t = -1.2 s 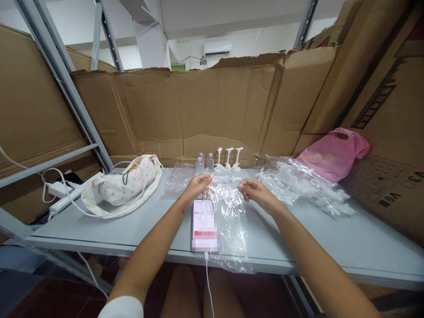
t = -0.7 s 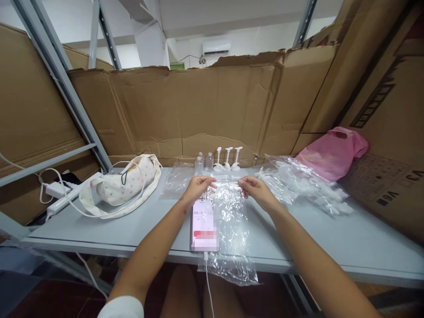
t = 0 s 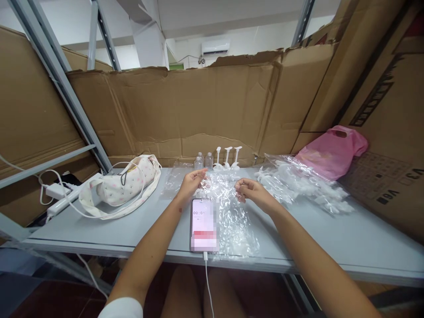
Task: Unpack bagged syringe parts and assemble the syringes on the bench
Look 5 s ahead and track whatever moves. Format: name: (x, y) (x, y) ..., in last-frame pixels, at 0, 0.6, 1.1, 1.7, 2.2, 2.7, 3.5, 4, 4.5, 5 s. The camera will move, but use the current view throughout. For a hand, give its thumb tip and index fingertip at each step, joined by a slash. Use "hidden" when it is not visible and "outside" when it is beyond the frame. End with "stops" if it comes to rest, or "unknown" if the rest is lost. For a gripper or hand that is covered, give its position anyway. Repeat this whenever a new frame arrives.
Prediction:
clear plastic bag: (229, 216) (231, 196) (229, 180) (226, 164) (233, 162) (233, 152) (226, 154) (224, 152) (178, 177) (175, 183)
left hand: (206, 171)/(208, 171) (215, 184)/(217, 187) (213, 179)/(213, 177) (216, 183)/(215, 180) (214, 181)/(214, 173) (215, 181)/(215, 177) (210, 178)/(211, 175) (204, 176)/(203, 172) (164, 190)/(161, 182) (161, 189)/(161, 180)
right hand: (235, 186)/(238, 189) (247, 175)/(247, 178) (240, 181)/(243, 185) (239, 183)/(240, 184) (242, 179)/(243, 180) (245, 177)/(237, 175) (234, 182)/(235, 183) (236, 184)/(234, 182) (242, 180)/(239, 180) (242, 182)/(238, 181)

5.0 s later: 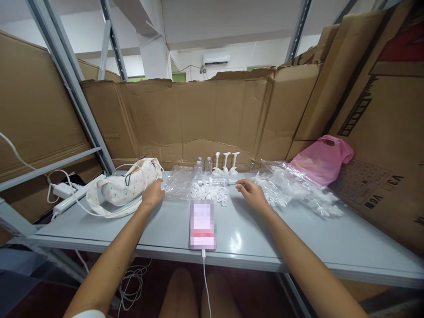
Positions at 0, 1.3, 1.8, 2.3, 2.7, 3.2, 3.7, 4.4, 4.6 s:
clear syringe barrel: (219, 181) (225, 169) (217, 183) (221, 182) (221, 179) (221, 178) (222, 177) (229, 174) (230, 175)
white syringe plunger: (233, 181) (243, 160) (234, 179) (238, 175) (239, 172) (240, 172) (241, 172) (248, 171) (250, 171)
left hand: (163, 190)/(163, 182) (216, 184)/(215, 172) (213, 189)/(210, 182) (215, 190)/(210, 194) (209, 182)/(209, 186) (212, 186)/(209, 183) (206, 179)/(204, 194) (209, 183)/(207, 186) (203, 178)/(204, 188)
right hand: (239, 185)/(236, 185) (222, 175)/(224, 167) (222, 176)/(219, 182) (220, 178)/(220, 187) (219, 180)/(218, 180) (221, 178)/(219, 179) (222, 178)/(220, 178) (228, 176)/(228, 176) (229, 175)/(229, 175)

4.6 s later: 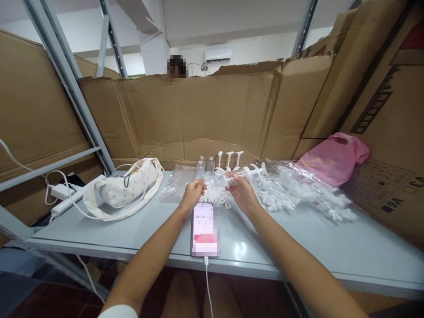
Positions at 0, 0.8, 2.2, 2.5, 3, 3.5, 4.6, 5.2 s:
clear syringe barrel: (235, 176) (226, 179) (214, 184) (213, 179) (225, 172) (210, 166) hidden (210, 166)
white syringe plunger: (255, 171) (234, 166) (198, 171) (193, 170) (188, 169) (190, 173) (226, 155) (245, 163)
left hand: (205, 180)/(206, 190) (211, 182)/(213, 175) (199, 173)/(203, 170) (197, 171)/(199, 170) (182, 167)/(183, 165) (186, 169)/(187, 169) (221, 168)/(220, 165) (198, 180)/(200, 176)
right hand: (233, 176)/(233, 176) (223, 182)/(218, 185) (214, 197)/(218, 182) (216, 189)/(217, 176) (224, 176)/(230, 169) (204, 172)/(208, 163) (224, 151)/(223, 151) (241, 160)/(241, 160)

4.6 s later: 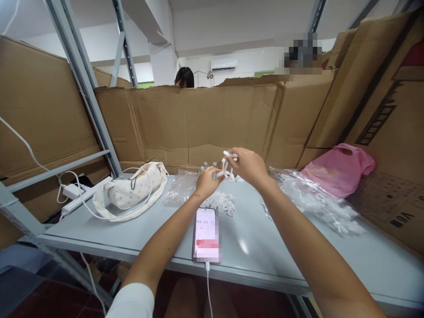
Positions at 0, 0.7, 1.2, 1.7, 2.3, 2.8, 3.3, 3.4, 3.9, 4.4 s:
white syringe plunger: (229, 163) (248, 171) stops
clear plastic bag: hidden hidden hidden hidden hidden (298, 184) (297, 181) (297, 182) (288, 185) hidden
left hand: (224, 175)/(223, 171) (201, 185)/(204, 182) (204, 188)/(207, 185) (207, 191)/(211, 188) (207, 192)/(210, 190) stops
right hand: (228, 159)/(226, 158) (244, 167)/(245, 167) (251, 166)/(254, 167) (249, 171)/(250, 173) (272, 173)/(272, 169) (283, 186)/(302, 175) (301, 189)/(304, 179) (301, 187)/(303, 179) (297, 184)/(298, 186) unknown

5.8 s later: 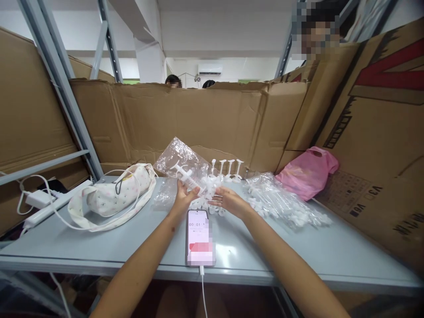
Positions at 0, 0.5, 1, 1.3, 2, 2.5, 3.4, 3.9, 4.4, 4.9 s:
clear plastic bag: (184, 168) (198, 180) (204, 187) (208, 191) (217, 194) (221, 179) (229, 179) (244, 175) (258, 173) (249, 174)
clear syringe with white plunger: (190, 179) (207, 187) (218, 194) (221, 199) (225, 200) (219, 184) (213, 188) (213, 186) (215, 179) (217, 181)
left hand: (199, 187)/(189, 174) (180, 177)/(181, 174) (180, 178)/(182, 174) (176, 178)/(183, 188) (199, 205)/(207, 196) (202, 198)/(200, 179) (200, 195)/(199, 190) (195, 191)/(193, 186) (194, 185)/(195, 179) (202, 184)/(203, 181)
right hand: (216, 190)/(213, 189) (228, 186)/(225, 185) (231, 186)/(228, 183) (235, 188)/(230, 185) (242, 187)/(234, 186) (241, 183)/(236, 182) (249, 177)/(245, 175) (268, 174)/(261, 172) (287, 178)/(280, 174) (276, 177)/(269, 175)

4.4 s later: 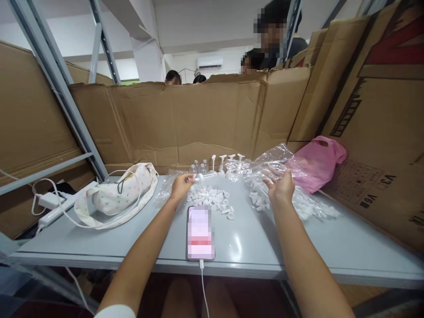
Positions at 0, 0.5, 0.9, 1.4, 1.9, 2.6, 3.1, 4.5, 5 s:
clear plastic bag: (258, 166) (249, 167) (250, 168) (233, 174) (223, 189) (223, 194) (224, 195) (228, 165) (217, 224)
left hand: (194, 181)/(195, 176) (203, 180)/(204, 177) (204, 183)/(207, 179) (201, 173)/(203, 173) (210, 197)/(208, 189) (206, 197)/(206, 191) (208, 199)/(207, 189) (201, 188)/(199, 179) (197, 180)/(204, 180)
right hand: (288, 170)/(281, 166) (277, 169)/(270, 168) (273, 169)/(267, 168) (261, 171)/(254, 169) (235, 177)/(227, 174) (246, 172)/(239, 170) (246, 172)/(239, 170) (234, 176)/(226, 172) (218, 191)/(211, 193)

